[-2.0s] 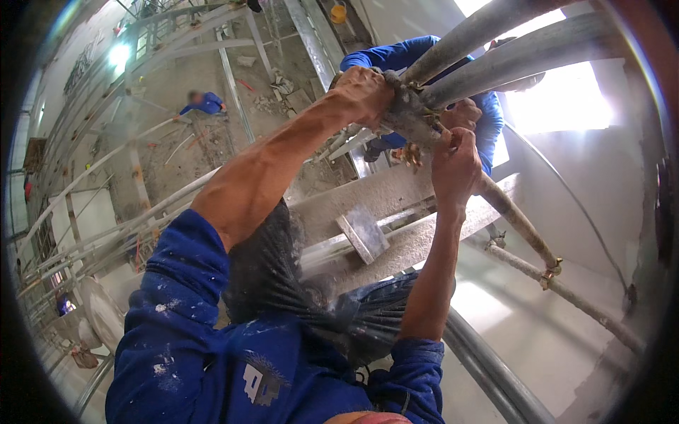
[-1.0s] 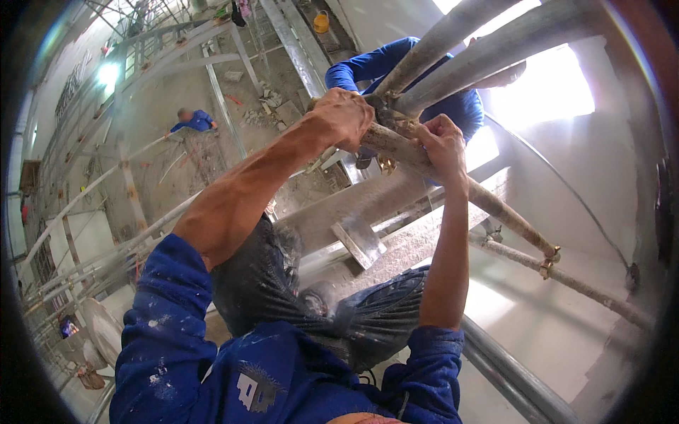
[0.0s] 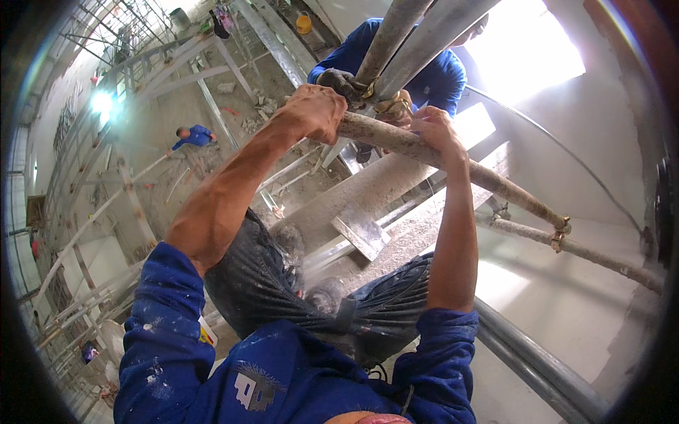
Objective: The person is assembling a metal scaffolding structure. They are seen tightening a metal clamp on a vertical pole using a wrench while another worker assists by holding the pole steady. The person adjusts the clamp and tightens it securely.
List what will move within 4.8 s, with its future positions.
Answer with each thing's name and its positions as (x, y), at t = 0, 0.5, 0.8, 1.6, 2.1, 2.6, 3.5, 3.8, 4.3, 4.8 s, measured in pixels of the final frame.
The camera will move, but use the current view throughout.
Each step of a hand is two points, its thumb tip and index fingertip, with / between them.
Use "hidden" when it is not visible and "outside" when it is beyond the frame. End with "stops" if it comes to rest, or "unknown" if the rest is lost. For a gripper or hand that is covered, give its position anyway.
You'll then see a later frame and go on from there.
brass-colored scaffold clamp: (393, 108) (381, 106) (381, 106) (379, 102) (381, 107) (390, 111) (399, 116) (379, 118) (356, 111) (361, 113)
right hand: (413, 122)/(414, 118) (402, 127)/(400, 125) (415, 129)/(409, 128) (379, 133)/(366, 130) (401, 133)/(392, 120) (401, 117)/(398, 106) (414, 134)/(404, 125) (391, 126)/(380, 120) (367, 128)/(353, 121) (360, 122)/(360, 111)

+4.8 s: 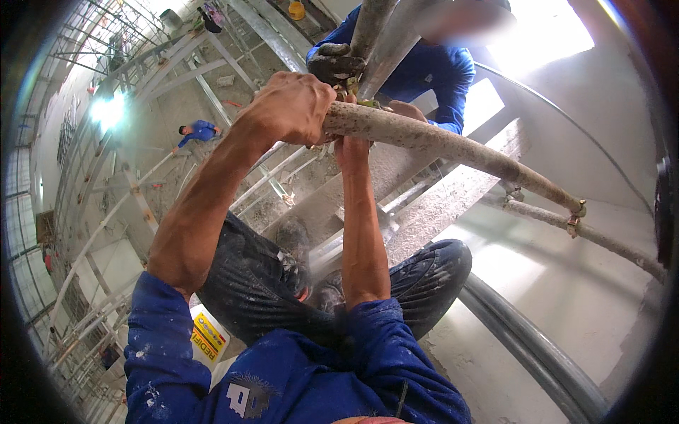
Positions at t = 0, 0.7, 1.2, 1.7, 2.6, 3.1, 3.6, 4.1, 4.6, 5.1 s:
rusty cement-spattered scaffold pipe: (456, 147) (459, 148) (458, 147) (459, 149) (438, 141) (433, 138) (457, 144) (464, 142) stops
brass-colored scaffold clamp: (353, 98) (336, 79) (344, 83) (341, 69) (357, 65) stops
left hand: (319, 131)/(315, 109) (310, 116)/(311, 106) (313, 122)/(315, 104) (312, 123)/(317, 107) (321, 121)/(327, 109) (324, 125)/(328, 112) (317, 124)/(324, 104) (317, 118)/(320, 95) (314, 116)/(318, 93) (322, 115)/(324, 89)
right hand: (351, 108)/(351, 96) (322, 85)/(315, 81) (324, 85)/(325, 81) (351, 99)/(361, 84) unknown

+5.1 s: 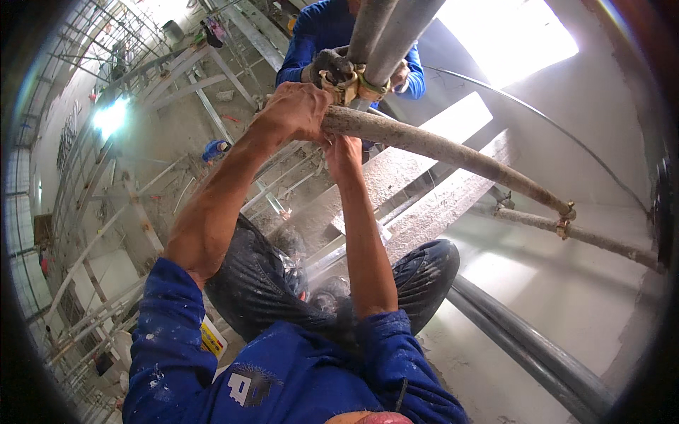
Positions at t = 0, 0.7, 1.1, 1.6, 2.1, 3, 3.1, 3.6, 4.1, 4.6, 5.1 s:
rusty cement-spattered scaffold pipe: (450, 152) (452, 153) (436, 147) (440, 143) (415, 142) (468, 154) (473, 157) (423, 130) (421, 117) (431, 117) (433, 117)
left hand: (319, 132)/(321, 108) (316, 129)/(321, 105) (314, 128)/(317, 110) (315, 123)/(321, 101) (311, 133)/(314, 112) (296, 124)/(303, 90) (296, 124)/(303, 91) (280, 114)/(286, 87) (292, 90)/(298, 69) (304, 87)/(307, 63) (303, 85)/(307, 61)
right hand: (339, 117)/(333, 113) (310, 147)/(312, 141) unknown

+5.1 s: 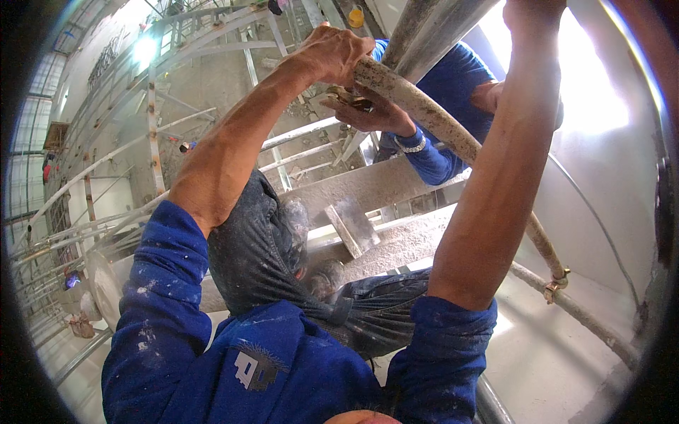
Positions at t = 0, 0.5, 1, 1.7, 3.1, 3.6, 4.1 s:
rusty cement-spattered scaffold pipe: (460, 141) (464, 136) (463, 138) (462, 140) (459, 145) (458, 151) (453, 158)
left hand: (351, 73)/(361, 53) (353, 72)/(363, 51) (345, 72)/(364, 50) (342, 70)/(354, 52) (335, 73)/(333, 51) (325, 81)/(329, 57) (320, 96)/(328, 75)

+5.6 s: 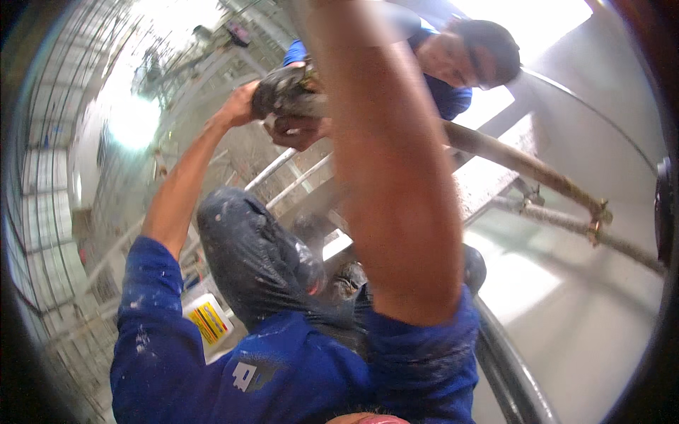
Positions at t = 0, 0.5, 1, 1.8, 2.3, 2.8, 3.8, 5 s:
rusty cement-spattered scaffold pipe: (454, 136) (474, 143) (475, 150) (413, 135) (424, 133) (416, 137) (407, 132) (355, 202)

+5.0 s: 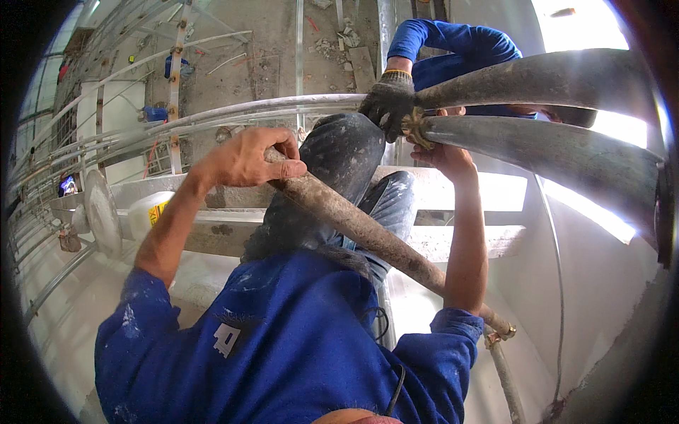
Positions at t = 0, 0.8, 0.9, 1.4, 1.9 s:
rusty cement-spattered scaffold pipe: (382, 242) (368, 241) stops
left hand: (300, 170)/(289, 158) (397, 134)/(409, 106) (397, 134)/(411, 107) (411, 146)/(429, 122) (416, 141)/(429, 114)
right hand: (433, 125)/(424, 115) (437, 125)/(424, 120) (434, 125)/(424, 116) (441, 137)/(433, 129) (445, 139)/(445, 125)

